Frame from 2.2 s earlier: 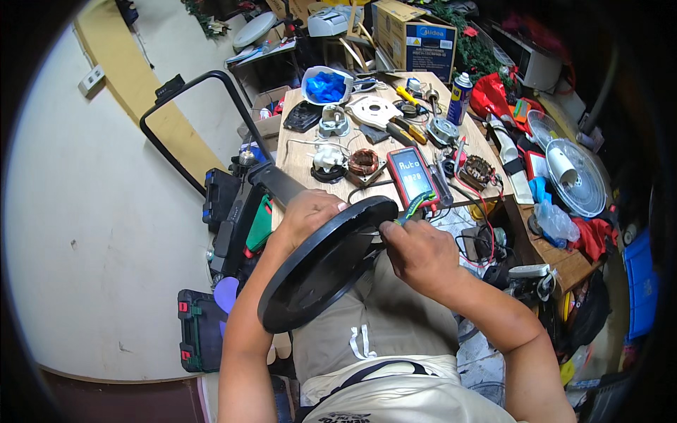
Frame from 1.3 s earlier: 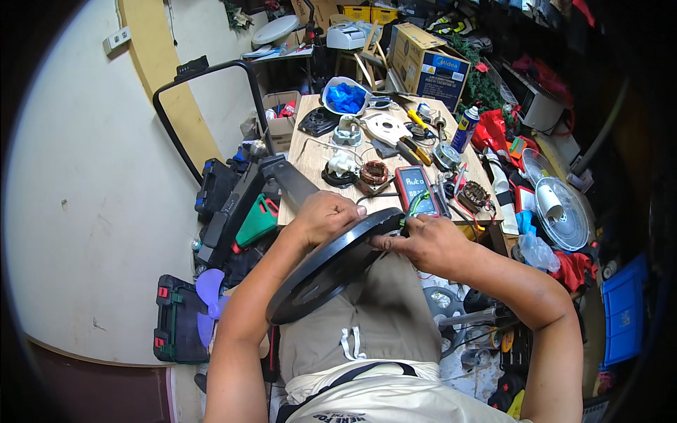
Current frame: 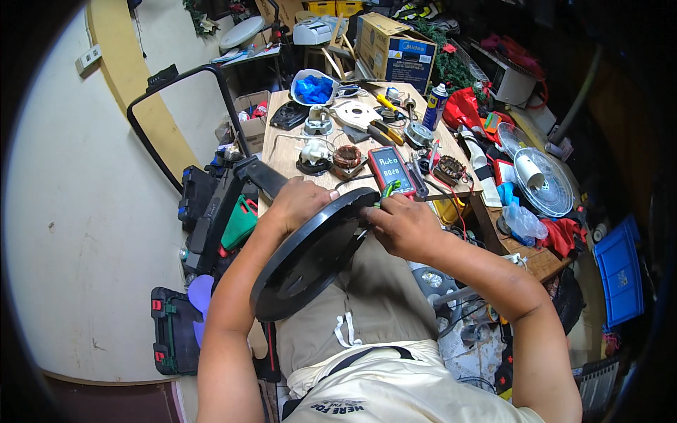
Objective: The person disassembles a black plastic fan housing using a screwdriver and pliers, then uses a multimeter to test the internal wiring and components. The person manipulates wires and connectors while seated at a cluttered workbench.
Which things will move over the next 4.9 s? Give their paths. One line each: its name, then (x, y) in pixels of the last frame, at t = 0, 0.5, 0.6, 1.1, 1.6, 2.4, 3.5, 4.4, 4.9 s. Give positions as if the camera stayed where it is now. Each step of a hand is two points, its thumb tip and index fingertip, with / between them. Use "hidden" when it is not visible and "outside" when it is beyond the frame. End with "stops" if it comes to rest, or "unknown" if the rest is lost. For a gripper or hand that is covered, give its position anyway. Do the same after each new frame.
green-handled needle-nose pliers: (387, 194) (384, 190) (384, 188) (384, 192) (386, 195) (363, 229) (370, 229) (392, 234) (395, 225)
left hand: (333, 193)/(324, 205) (331, 191)/(320, 203) (332, 191)/(320, 202) (334, 188)/(323, 201) (334, 192)/(325, 205) (339, 195)/(323, 206) (340, 195)/(332, 203) (345, 194)/(333, 203) (347, 193)/(328, 207)
right hand: (376, 230)/(365, 216) (368, 223)/(365, 211) (368, 221)/(365, 209) (381, 234)/(347, 221) (380, 246)/(350, 223) (370, 233)/(371, 212) (377, 236)/(380, 216) (411, 242)/(416, 244) (405, 227)/(424, 234)

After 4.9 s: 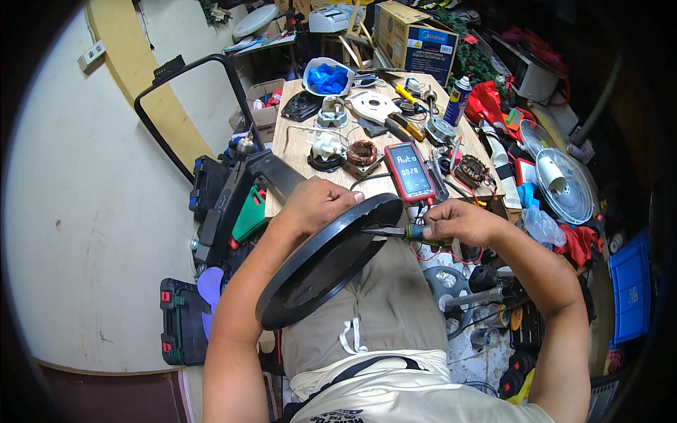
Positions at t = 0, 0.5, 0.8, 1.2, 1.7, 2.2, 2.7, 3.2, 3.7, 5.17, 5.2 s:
black fan stand with round base: (328, 260) (333, 262) (333, 264) (332, 266) (334, 268) (334, 268) (340, 272) (325, 277) (325, 294) (335, 288) (336, 288)
green-handled needle-nose pliers: (410, 232) (409, 224) (406, 227) (404, 241) (408, 251) (416, 241) (413, 255) (395, 245) (382, 252) (407, 222) (402, 217)
left hand: (360, 194)/(340, 207) (368, 198)/(354, 205) (370, 200)/(355, 205) (371, 207)/(355, 209) (372, 207)/(362, 211) (361, 212)/(364, 212) (373, 213)/(373, 211) (327, 255)/(346, 219) (301, 286)/(318, 238) (328, 240)/(340, 224) (330, 241)/(343, 225)
right hand: (422, 235)/(441, 243) (417, 224)/(435, 224) (413, 230)/(436, 225) (409, 245)/(424, 248) (411, 259)/(422, 263) (428, 248)/(441, 254) (409, 257)/(421, 270) (397, 244)/(416, 256) (395, 255)/(417, 249) (418, 260)/(411, 204) (409, 253)/(402, 195)

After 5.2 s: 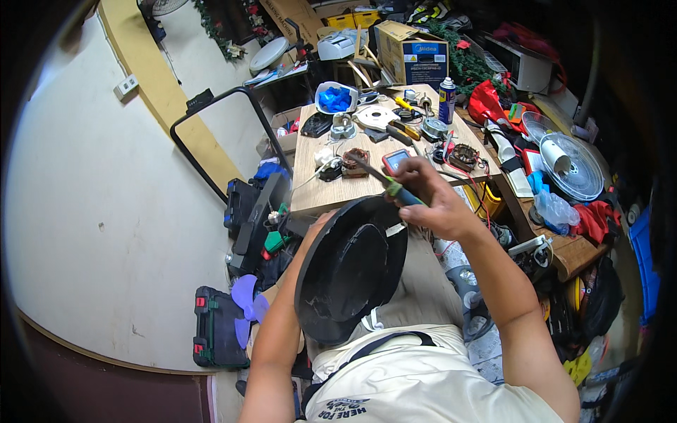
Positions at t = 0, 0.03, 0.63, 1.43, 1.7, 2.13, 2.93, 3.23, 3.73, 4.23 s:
black fan stand with round base: (351, 269) (352, 268) (353, 271) (312, 240) (286, 196) (293, 150) (297, 153) (299, 160) stops
green-handled needle-nose pliers: (394, 189) (389, 186) (386, 211) (385, 168) (341, 163) (370, 145) (409, 196) (406, 213) (375, 180) (341, 131)
left hand: (343, 226)/(353, 213) (344, 226)/(355, 214) (295, 232)/(303, 231) (267, 173)/(258, 168) (292, 135)/(277, 119) (312, 107)/(294, 82) (283, 129)/(275, 122) (291, 138)/(280, 131) (309, 134)/(292, 128) (312, 137)/(295, 131)
right hand: (406, 218)/(396, 176) (399, 213)/(387, 170) (389, 225)/(377, 200) (378, 177)/(369, 163) (342, 177)/(339, 174) (363, 156)/(357, 147) (406, 208)/(399, 199) (395, 220)/(391, 206) (375, 179)/(370, 180) (348, 132)/(339, 137)

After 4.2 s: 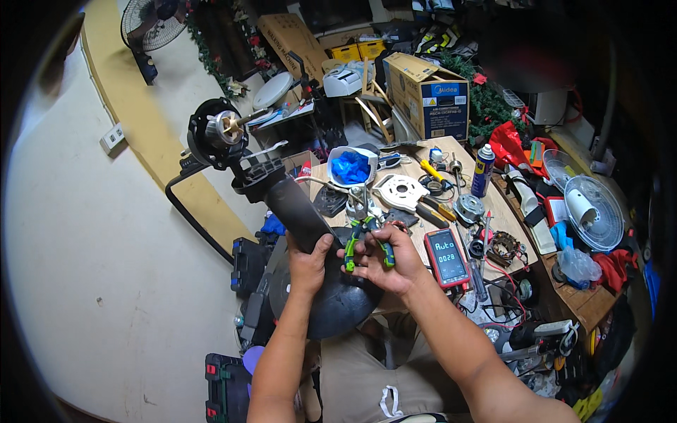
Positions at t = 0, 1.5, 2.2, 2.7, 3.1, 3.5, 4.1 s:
black fan stand with round base: (320, 259) (328, 262) (328, 263) (328, 264) (327, 264) (339, 266) (313, 285)
green-handled needle-nose pliers: (367, 233) (368, 237) (368, 234) (375, 225) (369, 238) (398, 267) (385, 266)
right hand: (376, 232)/(364, 240) (361, 234)/(355, 238) (359, 234)/(355, 239) (361, 238)/(362, 237) (366, 246)/(355, 236) (391, 279)/(394, 256) (387, 279)/(392, 252)

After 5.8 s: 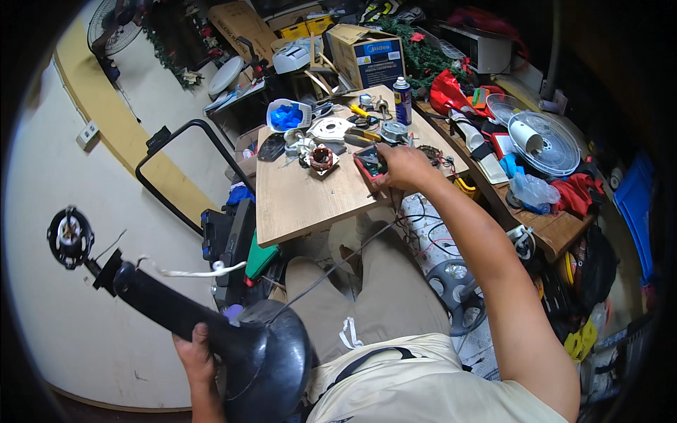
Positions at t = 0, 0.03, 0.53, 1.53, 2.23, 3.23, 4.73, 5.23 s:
black fan stand with round base: (238, 344) (236, 347) (263, 363) (289, 354) (289, 357) (328, 326) (307, 301) (304, 294)
red and black test leads: (415, 224) (415, 224) (415, 224) (431, 232) (399, 201) (393, 158) (387, 155) (387, 155)
left hand: (202, 318)/(192, 302) (196, 322)/(187, 308) (227, 341)/(220, 330) (249, 335)/(236, 322) (251, 332)/(238, 321) (263, 282)/(269, 272) (280, 290)/(301, 287) (278, 287)/(298, 283)
right hand: (376, 183)/(385, 154) (378, 183)/(385, 154) (365, 179)/(369, 151) (438, 243)/(442, 243) (413, 211)/(415, 207) (403, 169)/(407, 160) (343, 252)/(348, 230) (331, 238)/(334, 240)

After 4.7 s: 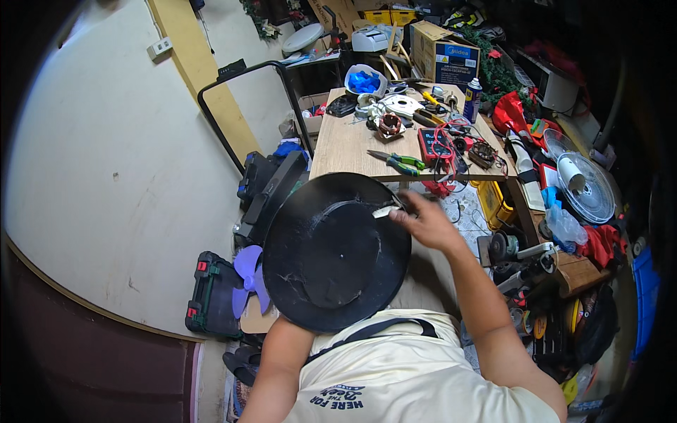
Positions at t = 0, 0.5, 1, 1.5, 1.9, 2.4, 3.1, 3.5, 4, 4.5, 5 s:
black fan stand with round base: (336, 252) (335, 245) (342, 245) (367, 261) (364, 262) (361, 258) (360, 257) (358, 258) (360, 264) (360, 263) (353, 261)
green-handled needle-nose pliers: (397, 162) (397, 162) (397, 162) (397, 162) (397, 162) (397, 162) (396, 165) (404, 152) (431, 251) (414, 258) (447, 258)
left hand: (312, 235)/(334, 239) (310, 233)/(330, 236) (310, 233)/(330, 233) (309, 222)/(331, 221) (312, 210)/(334, 214) (329, 229)/(325, 224) (325, 232)/(320, 220) (365, 217)/(357, 201) (360, 223)/(349, 209) (363, 225)/(351, 212) (332, 209)/(321, 208)
right hand: (389, 212)/(397, 196) (380, 198)/(381, 202) (383, 193)/(380, 193) (394, 212)/(390, 215) (394, 216)/(393, 222) (358, 279)/(346, 259) (410, 163)/(394, 157) (415, 154)/(404, 142) (414, 254)/(407, 238) (400, 259)/(408, 268) (419, 256)/(430, 256)

